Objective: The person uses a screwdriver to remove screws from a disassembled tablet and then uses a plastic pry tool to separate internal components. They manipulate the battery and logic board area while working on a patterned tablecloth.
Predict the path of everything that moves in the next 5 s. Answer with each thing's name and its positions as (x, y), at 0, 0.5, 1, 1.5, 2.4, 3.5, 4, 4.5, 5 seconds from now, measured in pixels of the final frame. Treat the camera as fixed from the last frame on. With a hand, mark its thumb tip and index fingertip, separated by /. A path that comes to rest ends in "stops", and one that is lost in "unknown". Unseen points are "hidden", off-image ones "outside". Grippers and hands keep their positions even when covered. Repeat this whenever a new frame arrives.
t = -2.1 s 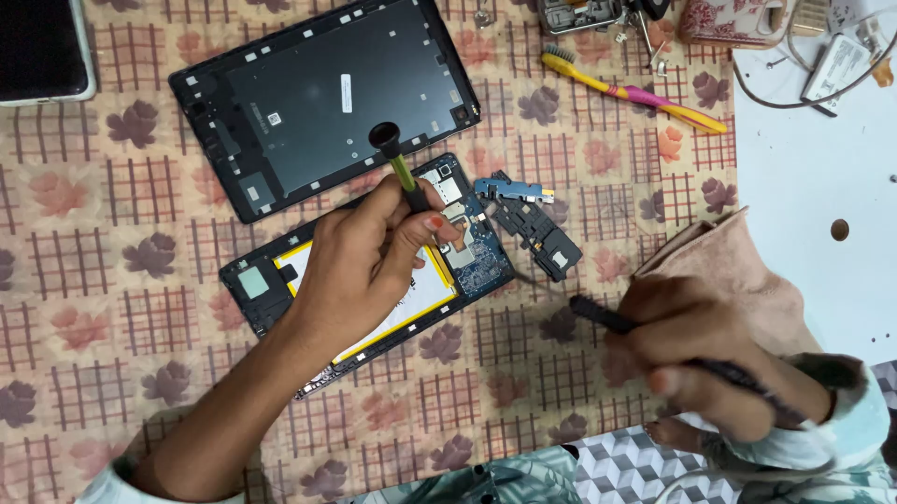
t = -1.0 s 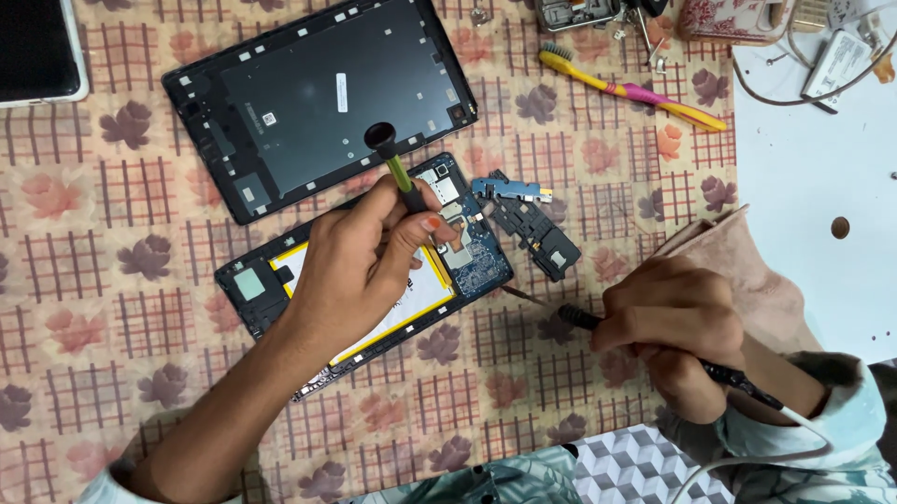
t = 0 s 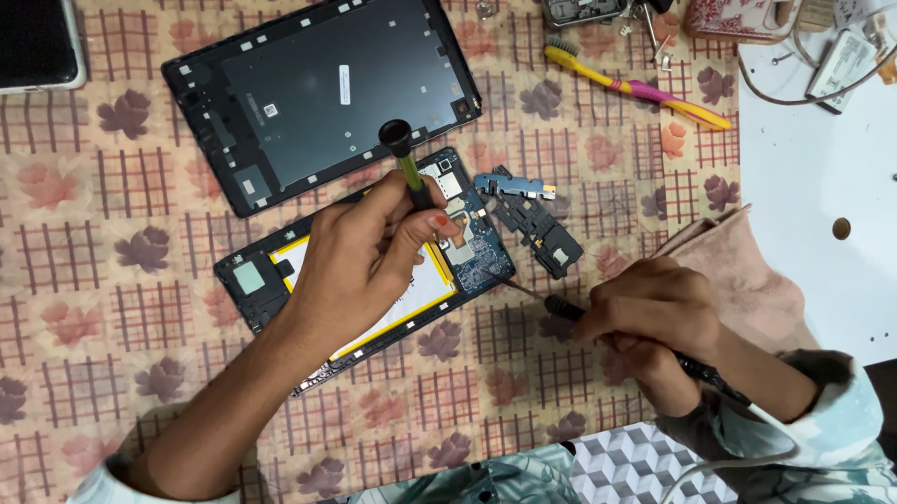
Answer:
green and black screwdriver: (418, 190) (415, 190) (416, 189) (415, 190) (412, 187) (408, 182) (413, 183) (408, 186) (314, 164)
black soldering iron with white cord: (624, 336) (622, 345) (618, 348) (614, 348) (591, 365) (601, 346) (613, 338) (622, 317) (667, 249)
left hand: (437, 211)/(433, 209) (434, 211)/(432, 209) (435, 211)/(432, 209) (434, 214)/(433, 211) (431, 210)/(430, 210) (430, 207)/(427, 199) (433, 207)/(429, 202) (431, 208)/(433, 198) (352, 180)/(362, 184)
right hand: (636, 347)/(588, 335) (631, 355)/(590, 345) (634, 358)/(589, 350) (629, 356)/(584, 343) (607, 382)/(574, 357) (629, 369)/(582, 356) (625, 349)/(583, 339) (644, 323)/(595, 318) (671, 290)/(648, 249)

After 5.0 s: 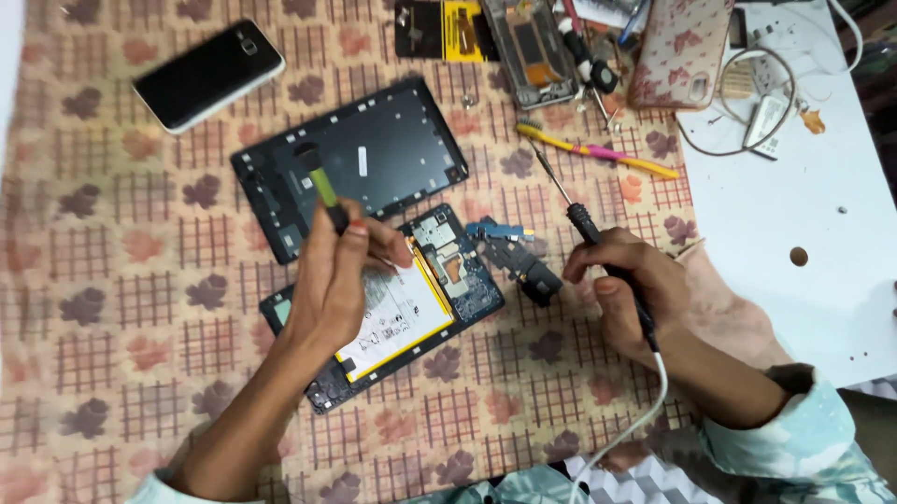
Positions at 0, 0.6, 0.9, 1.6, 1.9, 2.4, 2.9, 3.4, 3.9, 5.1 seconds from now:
opened tablet with yellow-edged battery: (384, 308) (384, 309) (378, 305) (378, 298) (377, 297) (374, 385) (383, 386) (364, 389) (364, 351) (367, 336)
green and black screwdriver: (332, 207) (365, 230) (366, 233) (372, 223) (412, 251) (373, 303) (309, 330) (366, 411) (377, 338) (364, 210)
black soldering iron with white cord: (600, 249) (549, 236) (554, 229) (560, 235) (568, 225) (578, 238) (577, 238) (567, 252) (550, 272) (502, 288)
small blue circuit board: (500, 231) (495, 232) (504, 214) (502, 245) (505, 231) (510, 236) (514, 230) (507, 249) hidden (458, 278)
left hand: (359, 218)/(368, 222) (426, 269)/(374, 231) (434, 274)/(372, 236) (434, 272)/(373, 231) (453, 337)/(398, 241) (412, 369)/(360, 300) (387, 377)/(277, 334) (398, 445)/(363, 400) (445, 394)/(367, 312) (442, 260)/(381, 230)
right hand: (605, 279)/(588, 253) (530, 262)/(539, 246) (540, 237)/(541, 233) (535, 259)/(537, 243) (544, 248)/(546, 233) (550, 263)/(562, 246) (542, 256)/(562, 244) (538, 266)/(554, 261) (530, 286)/(543, 285) (482, 314)/(488, 296)

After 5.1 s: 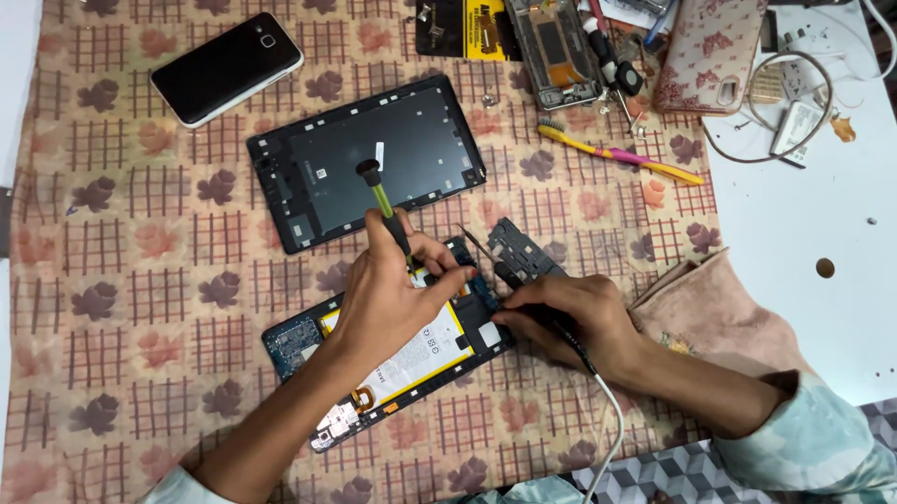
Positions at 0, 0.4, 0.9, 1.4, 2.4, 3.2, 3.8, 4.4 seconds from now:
green and black screwdriver: (390, 217) (397, 226) (393, 221) (396, 225) (400, 208) (429, 210) (434, 218) (426, 213)
black soldering iron with white cord: (527, 297) (520, 304) (519, 315) (520, 316) (514, 325) (583, 252) (583, 242) outside
left hand: (467, 268)/(407, 236) (466, 273)/(415, 238) (471, 273)/(412, 232) (470, 278)/(414, 238) (453, 261)/(413, 229) (490, 288)/(433, 228) (488, 302)/(437, 233) (488, 295)/(426, 228)
right hand: (506, 322)/(512, 305) (515, 336)/(509, 315) (524, 348)/(509, 319) (520, 349)/(507, 324) (522, 359)/(510, 330) (567, 260)/(573, 250) (570, 250)/(575, 239) outside

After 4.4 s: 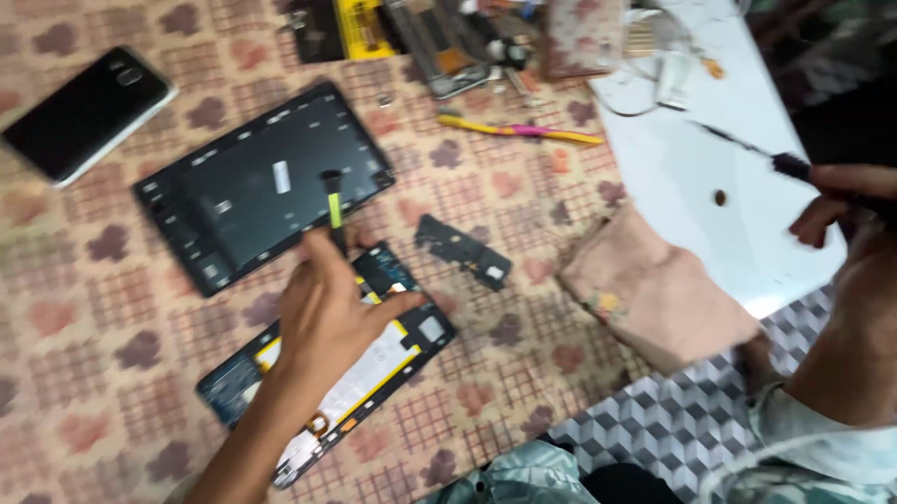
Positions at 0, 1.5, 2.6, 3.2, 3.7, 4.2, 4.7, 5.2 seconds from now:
green and black screwdriver: (336, 228) (333, 237) (316, 234) (316, 235) (315, 234) (318, 226) (346, 236) (356, 238)
black soldering iron with white cord: (820, 176) (746, 226) stops
black plastic speaker cover: (462, 252) (462, 252) (482, 259) (468, 242) (469, 247) (468, 248) (461, 251) (461, 251)
left hand: (419, 297)/(340, 244) (414, 310)/(343, 253) (384, 307)/(334, 248) (400, 292)/(339, 256) (405, 293)/(339, 255) (402, 296)/(338, 255) (407, 289)/(354, 260) (402, 290)/(359, 265)
right hand: outside/(810, 189) (464, 307)/(466, 303) (495, 290)/(468, 239) (476, 273)/(473, 259) (474, 277)/(477, 260) (478, 279)/(478, 260) (471, 280)/(443, 232) (468, 276)/(439, 229)

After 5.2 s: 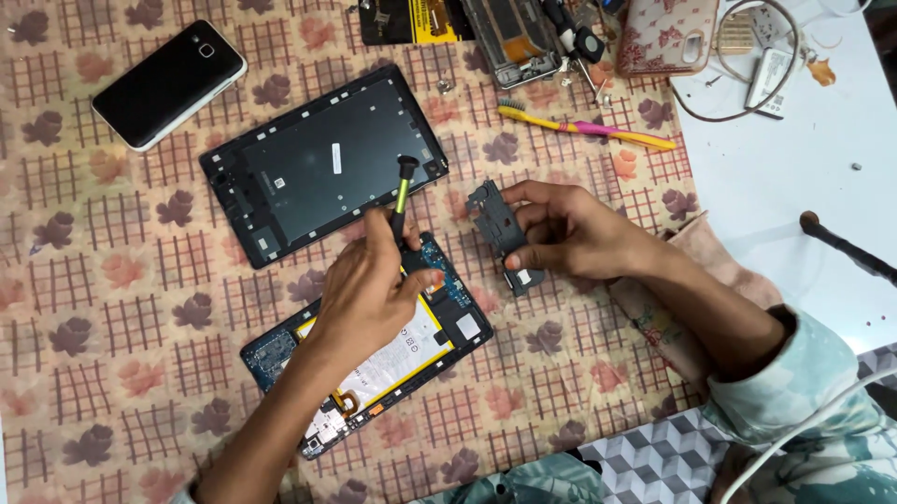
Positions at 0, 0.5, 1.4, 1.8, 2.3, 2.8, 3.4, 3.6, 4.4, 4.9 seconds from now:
green and black screwdriver: (399, 213) (380, 207) (326, 198) (343, 205) (343, 204) (353, 206) (355, 201) (366, 203) (396, 217) (477, 223)
black plastic speaker cover: (505, 237) (490, 236) (456, 266) (459, 295) (432, 284) (437, 291) (434, 292) (435, 292) (442, 303) (442, 303)
left hand: (440, 270)/(400, 240) (438, 285)/(390, 234) (392, 240)/(353, 227) (412, 260)/(370, 230) (408, 280)/(364, 229) (413, 274)/(365, 236) (414, 255)/(366, 226) (424, 273)/(369, 226) (413, 252)/(390, 239) (352, 229)/(337, 202)
right hand: (510, 263)/(484, 211) (519, 263)/(482, 207) (491, 299)/(475, 269) (478, 317)/(471, 297) (457, 346)/(448, 322) (476, 350)/(461, 333) (474, 349)/(458, 327) (479, 342)/(449, 311) (462, 314)/(447, 215) (466, 216)/(444, 212)

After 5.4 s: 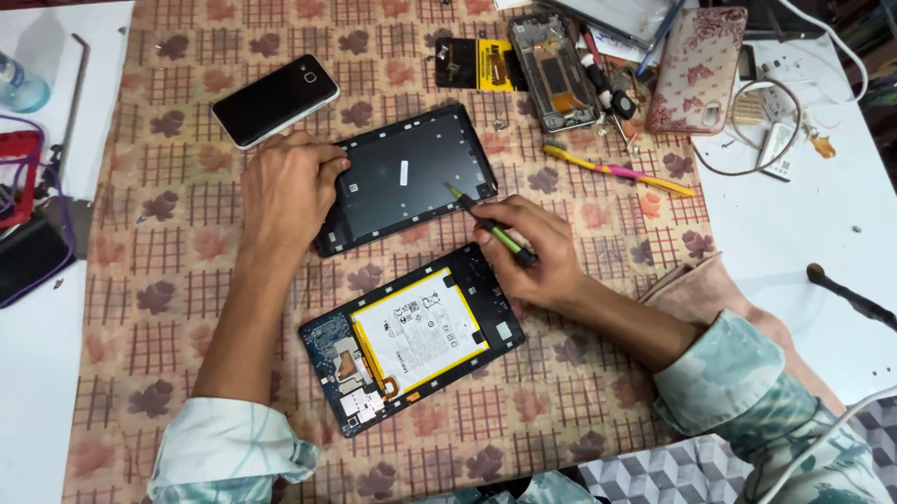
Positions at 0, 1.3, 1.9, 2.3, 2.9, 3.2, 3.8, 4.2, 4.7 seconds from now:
green and black screwdriver: (493, 228) (488, 285) (489, 284) (491, 286) (488, 287) (481, 283) (523, 214) (524, 218) (496, 226)
left hand: (341, 162)/(339, 155) (422, 227)/(431, 235) (425, 228)/(435, 238) (427, 229)/(436, 240) (425, 228)/(435, 238) (426, 226)/(439, 228) (438, 231)/(453, 220) (449, 265)/(443, 246) (450, 268)/(445, 244)
right hand: (485, 234)/(480, 211) (489, 291)/(477, 266) (491, 289)/(477, 266) (490, 290)/(477, 269) (476, 294)/(470, 273) (473, 287)/(473, 274) (509, 228)/(559, 182) (511, 237)/(553, 192) (491, 240)/(521, 205)

